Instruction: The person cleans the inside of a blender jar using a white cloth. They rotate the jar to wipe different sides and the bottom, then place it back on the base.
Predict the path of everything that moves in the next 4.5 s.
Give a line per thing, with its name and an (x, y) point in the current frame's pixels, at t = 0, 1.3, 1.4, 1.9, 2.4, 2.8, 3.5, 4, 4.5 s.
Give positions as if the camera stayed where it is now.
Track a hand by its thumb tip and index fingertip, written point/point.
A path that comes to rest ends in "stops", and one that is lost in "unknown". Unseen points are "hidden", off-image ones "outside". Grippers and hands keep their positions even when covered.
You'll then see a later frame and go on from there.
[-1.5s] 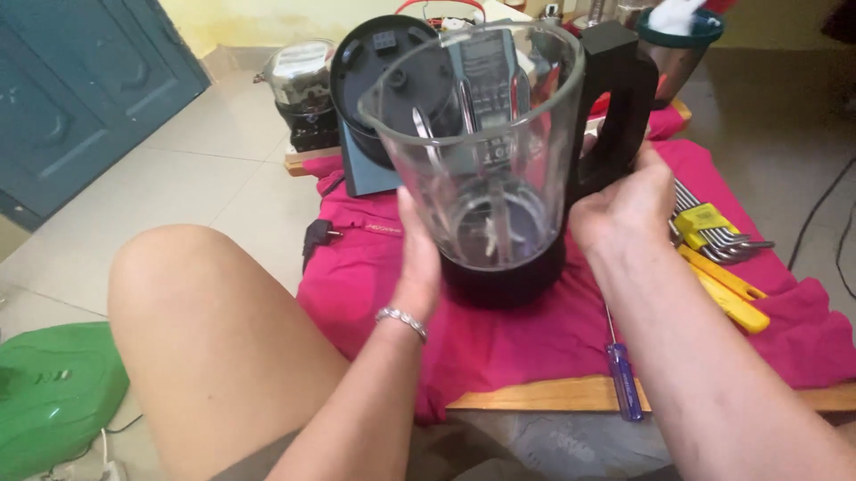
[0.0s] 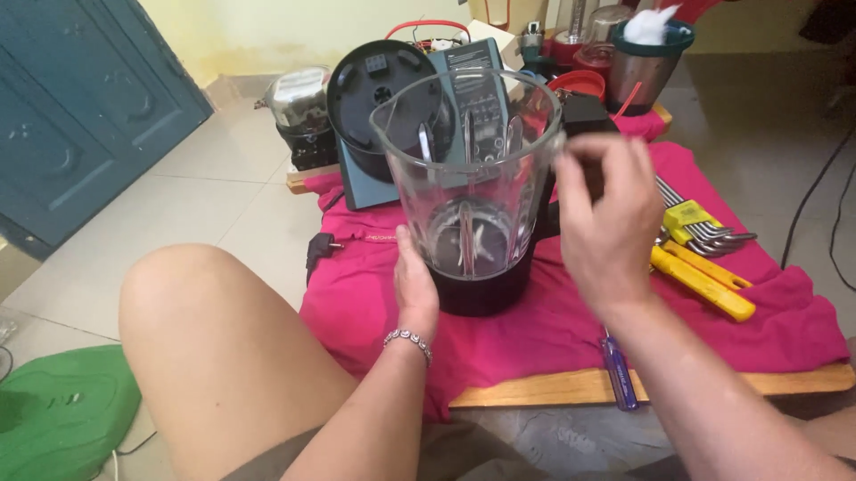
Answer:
small white cloth wad: (558, 150) (566, 214) (553, 240) (550, 232) (547, 224) (542, 237) (535, 259) (539, 241) (537, 233)
right hand: (559, 162)/(568, 156) (580, 222)/(581, 218) (564, 249)/(564, 238) (552, 230)/(557, 222) (557, 235)/(552, 224) (560, 206)/(558, 212) (546, 275)/(544, 265) (544, 241)/(545, 241) (536, 246)/(544, 226)

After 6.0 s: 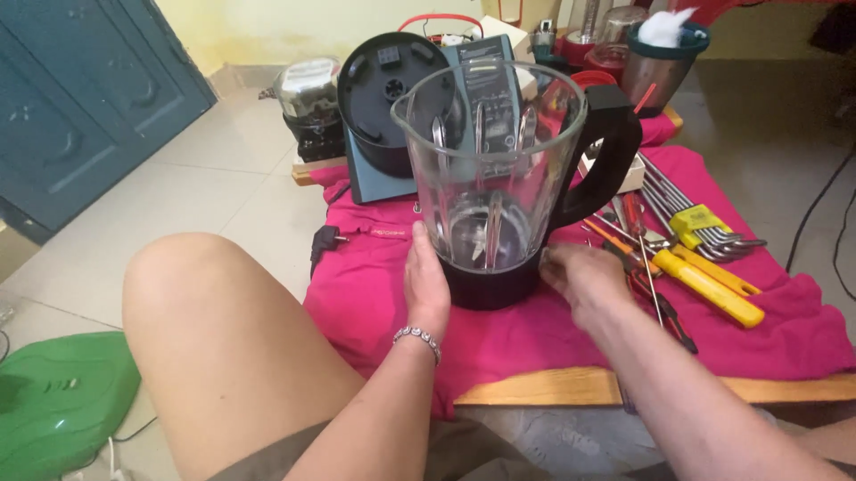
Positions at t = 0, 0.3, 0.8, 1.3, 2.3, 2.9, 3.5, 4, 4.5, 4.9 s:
glass blender jar with black handle: (494, 184) (493, 185) (493, 185) (498, 187) (473, 174) (469, 179) (468, 181) (470, 180) (468, 181) (479, 185)
small white cloth wad: (546, 254) (555, 248) (572, 237) (593, 223) (617, 155) (576, 169) hidden hidden (524, 280) (514, 281)
left hand: (417, 226)/(428, 229) (419, 227)/(427, 230) (419, 223)/(429, 229) (422, 207)/(425, 201) (389, 177)/(414, 169) (402, 214)/(412, 199) (398, 212)/(405, 201) (400, 213)/(408, 200) (386, 200)/(409, 202) (394, 191)/(415, 193)
right hand: (556, 253)/(560, 244) (559, 228)/(560, 210) (553, 262)/(549, 254) (625, 178)/(610, 173) (625, 167)/(641, 147) (567, 196)/(572, 186) (560, 235)/(548, 233) (548, 269)/(546, 272) (543, 228)/(518, 246) (542, 251)/(538, 262)

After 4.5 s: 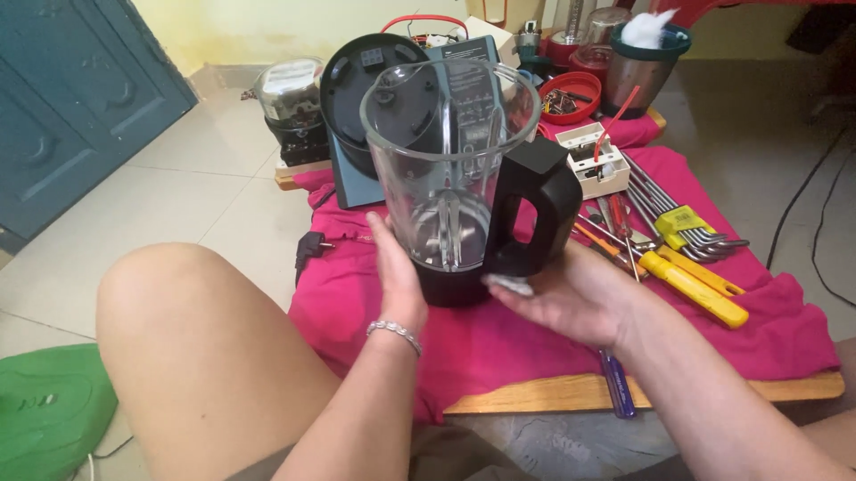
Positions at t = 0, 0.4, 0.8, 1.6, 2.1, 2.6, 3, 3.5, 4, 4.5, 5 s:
glass blender jar with black handle: (452, 184) (463, 188) (500, 207) (487, 220) (488, 219) (489, 217) (496, 211) (485, 206) (471, 192) (476, 190) (520, 189)
small white cloth wad: (511, 283) (501, 285) (522, 310) hidden hidden hidden (525, 309) (523, 306) hidden hidden hidden
left hand: (368, 206)/(393, 207) (377, 196)/(399, 198) (401, 206)/(393, 217) (377, 221)/(395, 231) (381, 220)/(394, 233) (383, 211)/(395, 233) (383, 214)/(395, 230) (381, 213)/(395, 231) (383, 220)/(399, 239) (385, 220)/(401, 241) (394, 203)/(419, 225)
right hand: (529, 231)/(504, 249) (529, 254)/(525, 265) (553, 285)/(534, 290) (563, 274)/(542, 281) (566, 272)/(542, 282) (569, 273)/(545, 282) (562, 269)/(539, 279) (563, 264)/(538, 274) (616, 198)/(581, 215) (621, 172)/(567, 207) (705, 190)/(618, 164)

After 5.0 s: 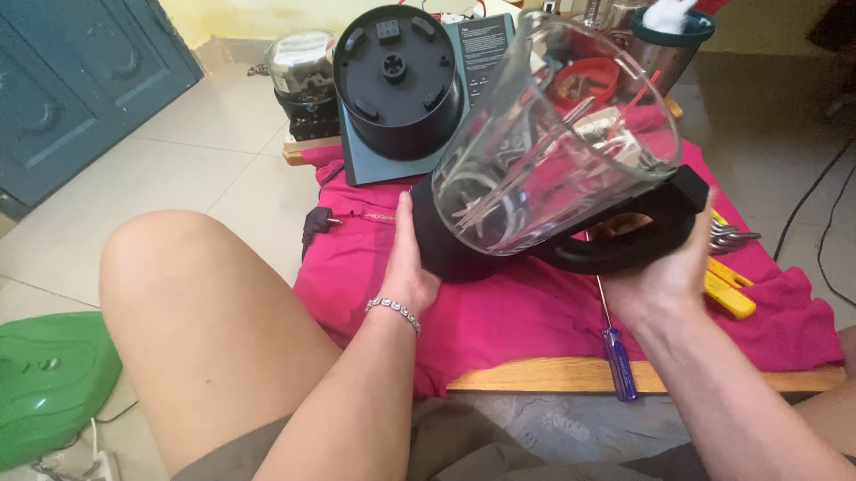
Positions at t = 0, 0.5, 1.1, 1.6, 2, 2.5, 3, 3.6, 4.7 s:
glass blender jar with black handle: (538, 171) (555, 164) (548, 158) (527, 166) (525, 174) (502, 188) (498, 188) (494, 192) (494, 206)
left hand: (407, 180)/(429, 206) (412, 189)/(443, 187) (414, 188)/(425, 186) (426, 216)/(453, 227) (431, 211)/(427, 235) (400, 155)/(447, 149) (398, 159)/(438, 148) (397, 162)/(438, 158) (386, 193)/(442, 182)
right hand: (735, 175)/(641, 149) (779, 185)/(690, 193) (733, 169)/(673, 174) (668, 115)/(636, 117) (669, 141)/(655, 144) (691, 117)/(649, 146) (656, 127)/(631, 146) (663, 115)/(634, 143) (669, 196)/(611, 182)

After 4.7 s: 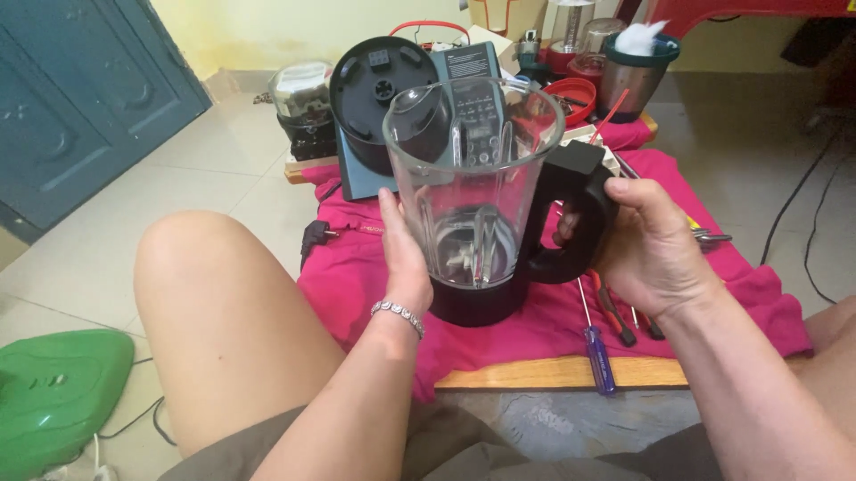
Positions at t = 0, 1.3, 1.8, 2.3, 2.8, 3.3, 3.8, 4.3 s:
glass blender jar with black handle: (475, 203) (442, 190) (445, 168) (439, 166) (412, 174) (400, 175) (385, 171) (391, 172)
small white cloth wad: hidden hidden hidden hidden (501, 184) (465, 108) (404, 143) (407, 191)
left hand: (380, 195)/(431, 186) (409, 190)/(372, 170) (420, 180)/(386, 162) (499, 177)/(474, 152) (448, 136)/(458, 153) (368, 100)/(397, 143) (345, 91)/(380, 134) (349, 93)/(384, 142)
right hand: (617, 185)/(572, 178) (559, 106)/(506, 126) (525, 112)/(503, 114) (497, 125)/(485, 123) (498, 206)/(464, 148) (461, 110)/(460, 94) (412, 155)/(411, 127) (418, 201)/(416, 192)

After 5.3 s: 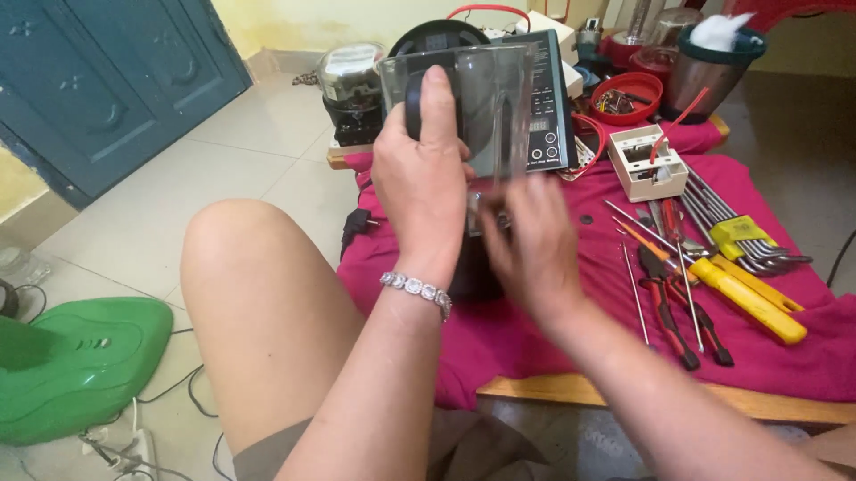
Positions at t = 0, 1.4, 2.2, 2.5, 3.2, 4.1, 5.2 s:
glass blender jar with black handle: (468, 167) (456, 167) (544, 164) (552, 169) (528, 156) (523, 161) (546, 177)
small white cloth wad: (477, 203) hidden (608, 215) (603, 213) (560, 128) hidden hidden
left hand: (434, 80)/(458, 133) (408, 84)/(438, 130) (390, 78)/(434, 127) (412, 87)/(448, 134) (385, 83)/(428, 125) (375, 99)/(417, 140) (385, 120)/(432, 154)
right hand: (487, 210)/(491, 203) (529, 180)/(533, 181) (607, 227)/(595, 218) (605, 224)/(593, 218) (563, 139)/(574, 120) (598, 170)/(603, 180) (560, 140)/(546, 147)

